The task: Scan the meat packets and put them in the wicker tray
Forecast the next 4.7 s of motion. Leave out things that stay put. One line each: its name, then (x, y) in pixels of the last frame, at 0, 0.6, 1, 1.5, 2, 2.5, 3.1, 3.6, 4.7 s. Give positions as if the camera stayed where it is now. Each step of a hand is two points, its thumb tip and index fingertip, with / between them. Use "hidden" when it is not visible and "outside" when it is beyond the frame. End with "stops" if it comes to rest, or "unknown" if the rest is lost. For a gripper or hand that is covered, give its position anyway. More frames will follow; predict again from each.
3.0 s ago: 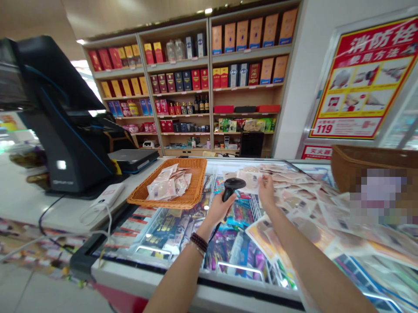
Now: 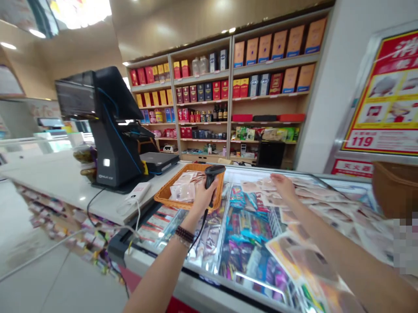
black handheld barcode scanner: hidden (244, 191) (240, 191) (240, 194) (241, 192) (245, 193) (245, 192) (205, 170) (202, 177)
clear meat packet: hidden (278, 199) (255, 200) (255, 201) (265, 188) (268, 187) (267, 186) hidden (186, 182)
right hand: (270, 178)/(269, 176) (287, 197)/(281, 199) (259, 197)/(260, 198) (251, 204)/(258, 198) (265, 190)/(269, 193) (269, 188)/(277, 192) (268, 188)/(278, 192) unknown

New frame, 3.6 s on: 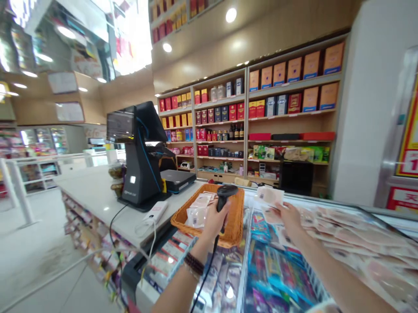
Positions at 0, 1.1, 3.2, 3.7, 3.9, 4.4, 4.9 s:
black handheld barcode scanner: (225, 195) (222, 203) (277, 229) (226, 197) (203, 194) (180, 205) (234, 207)
clear meat packet: hidden hidden hidden (278, 204) (247, 194) (205, 206) (205, 206)
left hand: (233, 200)/(226, 208) (232, 211)/(223, 218) (291, 240)/(278, 246) (235, 202)/(228, 210) (212, 198)/(204, 207) (189, 208)/(182, 220) (243, 213)/(235, 222)

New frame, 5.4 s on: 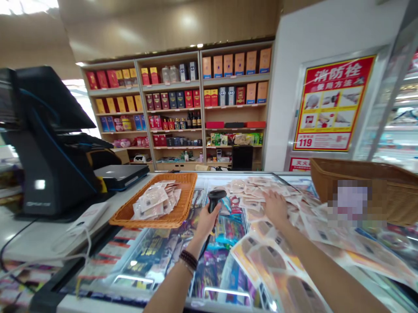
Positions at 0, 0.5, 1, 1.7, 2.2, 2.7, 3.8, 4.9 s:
black handheld barcode scanner: (215, 198) (215, 199) (215, 199) (214, 198) (218, 199) (206, 189) (122, 202) (215, 200)
clear meat packet: hidden (239, 203) (240, 199) (237, 198) (237, 198) (239, 191) (154, 194) (154, 194)
left hand: (223, 201)/(216, 210) (222, 202)/(215, 212) (222, 203)/(216, 212) (221, 203)/(215, 212) (224, 205)/(217, 214) (212, 194)/(208, 203) (132, 203)/(129, 216) (223, 205)/(215, 215)
right hand: (266, 201)/(263, 193) (241, 201)/(243, 206) (242, 204)/(244, 196) (241, 195)/(246, 197) (240, 194)/(244, 196) (243, 188)/(247, 190) (177, 182)/(178, 179) (239, 198)/(241, 196)

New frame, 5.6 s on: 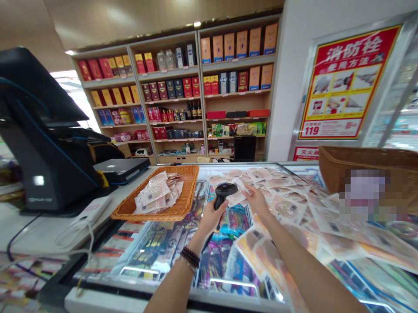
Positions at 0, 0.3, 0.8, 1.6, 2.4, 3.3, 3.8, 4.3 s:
black handheld barcode scanner: (223, 193) (222, 191) (171, 172) (146, 188) (222, 190) (218, 193) (227, 194) (228, 194)
clear meat packet: (236, 191) (235, 190) (207, 168) (153, 192) stops
clear meat packet: hidden hidden hidden hidden (245, 186) (238, 195) (236, 186) (237, 186)
left hand: (231, 200)/(222, 208) (229, 198)/(222, 206) (178, 175)/(175, 185) (155, 191)/(151, 202) (229, 194)/(223, 202) (226, 196)/(220, 205) (234, 201)/(228, 207) (236, 202)/(229, 208)
right hand: (240, 190)/(240, 186) (240, 189)/(241, 186) (215, 168)/(218, 166) (191, 171)/(193, 170) (248, 191)/(249, 185) (239, 199)/(243, 193) (242, 189)/(248, 187) (242, 188)/(251, 190)

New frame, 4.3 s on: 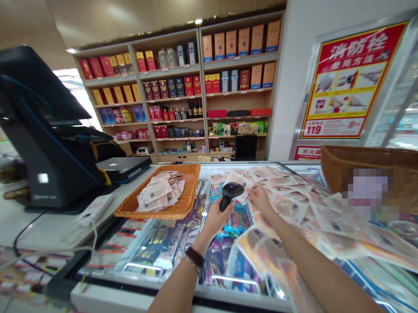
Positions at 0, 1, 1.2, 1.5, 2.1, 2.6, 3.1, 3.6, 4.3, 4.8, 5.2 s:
black handheld barcode scanner: (230, 193) (154, 186) (138, 184) (137, 191) (197, 177) (219, 191) (223, 193) (227, 195) (221, 191) (168, 190) (124, 190)
clear meat packet: (238, 185) (188, 165) (166, 167) (155, 191) (155, 191) (155, 191) (155, 191) (155, 191) (155, 191) hidden hidden
clear meat packet: hidden hidden hidden hidden hidden (245, 190) (245, 189) (238, 187) (240, 187) (202, 169) (165, 174)
right hand: (244, 187)/(252, 189) (198, 167)/(204, 167) (173, 165)/(181, 166) (174, 175)/(175, 172) (249, 175)/(252, 175) (245, 192)/(251, 196) (251, 184)/(254, 185) (243, 185)/(249, 186) (244, 187)/(251, 187) (210, 170)/(212, 167) (170, 166)/(175, 164)

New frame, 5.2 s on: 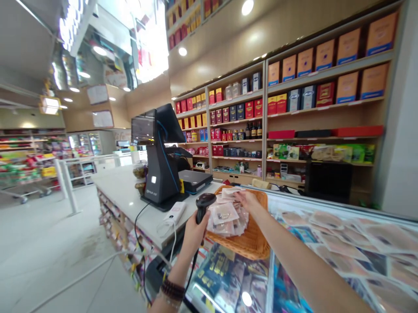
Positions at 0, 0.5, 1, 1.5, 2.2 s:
black handheld barcode scanner: (204, 204) (237, 212) (306, 229) (307, 241) (320, 250)
clear meat packet: hidden hidden (347, 254) (326, 259) (346, 239)
left hand: (212, 209)/(205, 221) (247, 221)/(238, 230) (324, 242)/(306, 248) (328, 256)/(307, 262) (341, 269)/(315, 270)
right hand: (236, 188)/(241, 187) (286, 202)/(286, 198) (352, 252)/(364, 265) (341, 256)/(346, 260) (363, 245)/(382, 253)

